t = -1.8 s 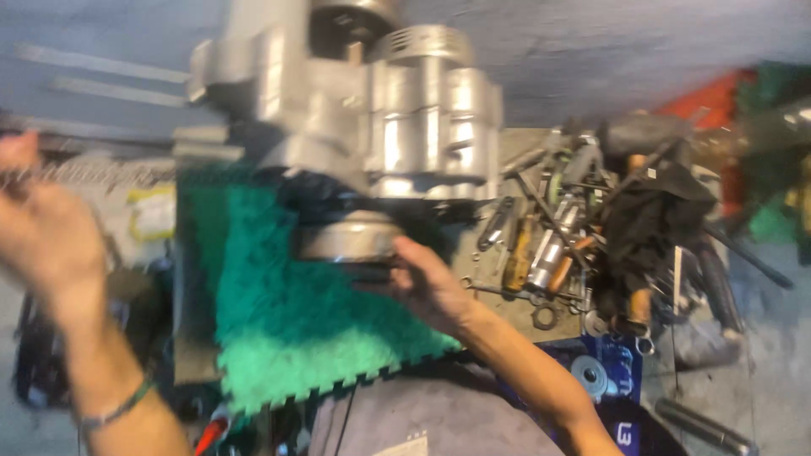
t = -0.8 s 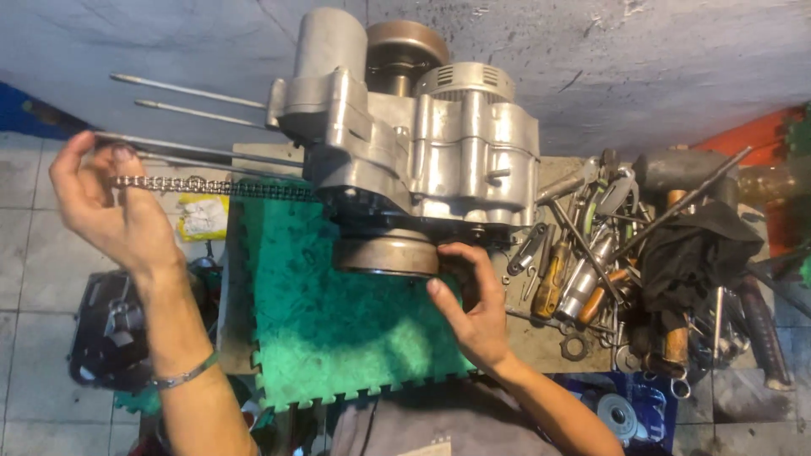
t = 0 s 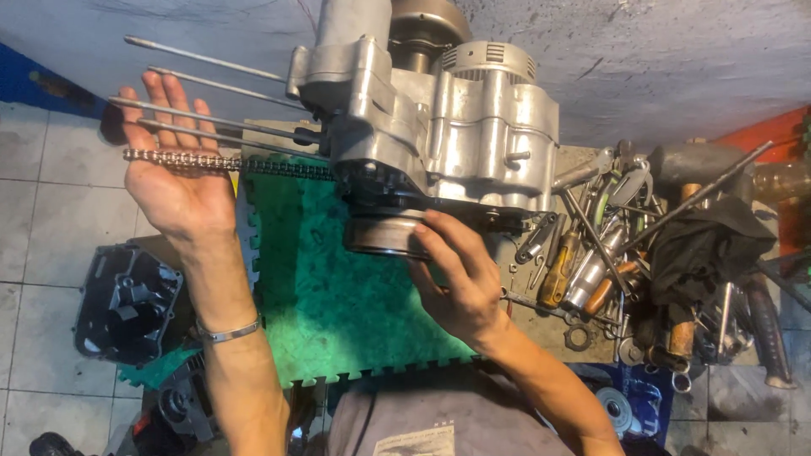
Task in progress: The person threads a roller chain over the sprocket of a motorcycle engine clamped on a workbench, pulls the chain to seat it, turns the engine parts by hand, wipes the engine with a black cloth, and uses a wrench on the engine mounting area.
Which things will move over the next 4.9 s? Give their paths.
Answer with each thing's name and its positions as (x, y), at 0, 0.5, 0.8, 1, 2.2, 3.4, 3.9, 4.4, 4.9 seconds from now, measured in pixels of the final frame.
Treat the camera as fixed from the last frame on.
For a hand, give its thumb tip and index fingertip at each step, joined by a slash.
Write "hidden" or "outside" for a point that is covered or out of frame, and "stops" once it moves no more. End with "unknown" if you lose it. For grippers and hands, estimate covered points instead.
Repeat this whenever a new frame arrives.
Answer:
metal roller chain: (228, 163) (228, 176) (230, 165) (224, 167) (258, 160) hidden hidden hidden (326, 200)
round steel flywheel rotor: (390, 234) (399, 242) (389, 235) (395, 237) (407, 237) (415, 249) stops
left hand: (125, 126)/(131, 92) (133, 138)/(129, 91) (130, 131)/(131, 84) (129, 131)/(132, 91) (155, 131)/(136, 93) (462, 428)/(512, 415) (508, 321)/(511, 270) (522, 348)/(531, 314) (484, 333)/(448, 339)
right hand: (417, 257)/(426, 224) (431, 266)/(455, 236) (408, 255)/(415, 221) (427, 268)/(443, 236) (396, 252)/(398, 238) (595, 242)/(570, 222) (540, 275)/(540, 243) (565, 332)/(547, 317) (512, 314)/(506, 330)

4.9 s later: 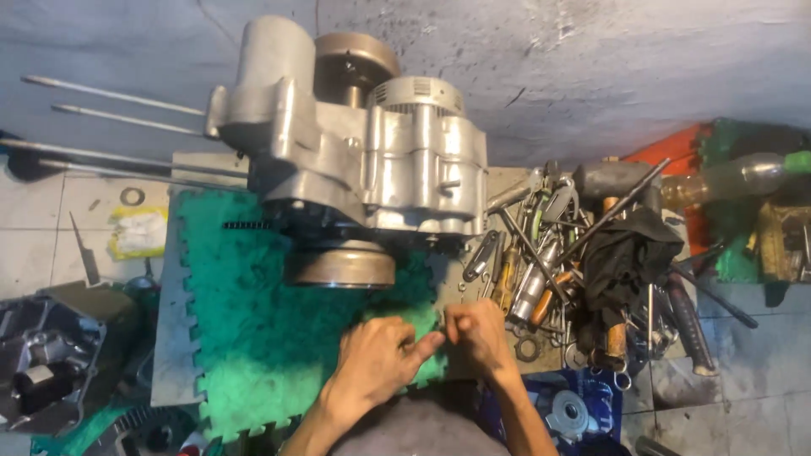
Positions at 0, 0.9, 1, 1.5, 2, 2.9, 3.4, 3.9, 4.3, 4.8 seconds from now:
left hand: (436, 348)/(402, 357) (374, 359)/(395, 304) (335, 327)/(337, 292) (291, 250)/(286, 216) (210, 256)/(213, 233) (258, 218)/(255, 198) unknown
right hand: (463, 327)/(461, 342) (442, 268)/(486, 256) (441, 263)/(484, 256) (448, 262)/(485, 254) (452, 265)/(488, 259) (517, 228)/(519, 216) (486, 248)/(501, 232) (481, 250)/(501, 231) (488, 258)/(505, 238) (462, 295)/(466, 289)

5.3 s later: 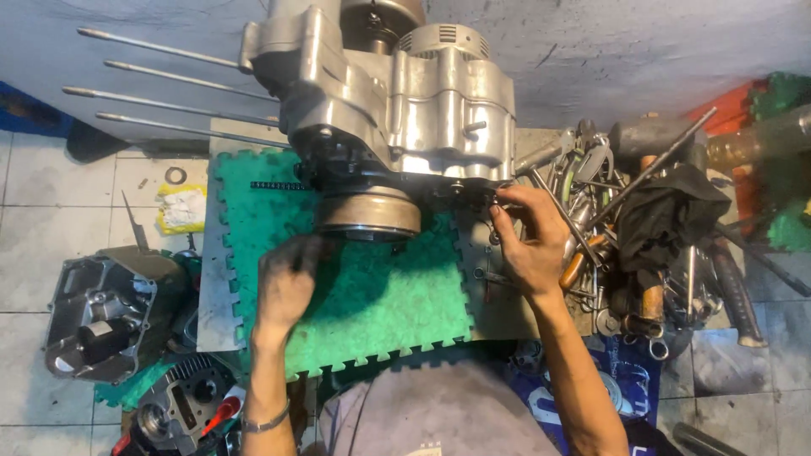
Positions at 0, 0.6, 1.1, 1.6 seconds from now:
metal roller chain: (279, 186) (279, 186) (239, 157) (211, 171)
left hand: (310, 238)/(308, 233) (293, 182)/(303, 169) (220, 162)/(206, 141) (84, 162)/(94, 161)

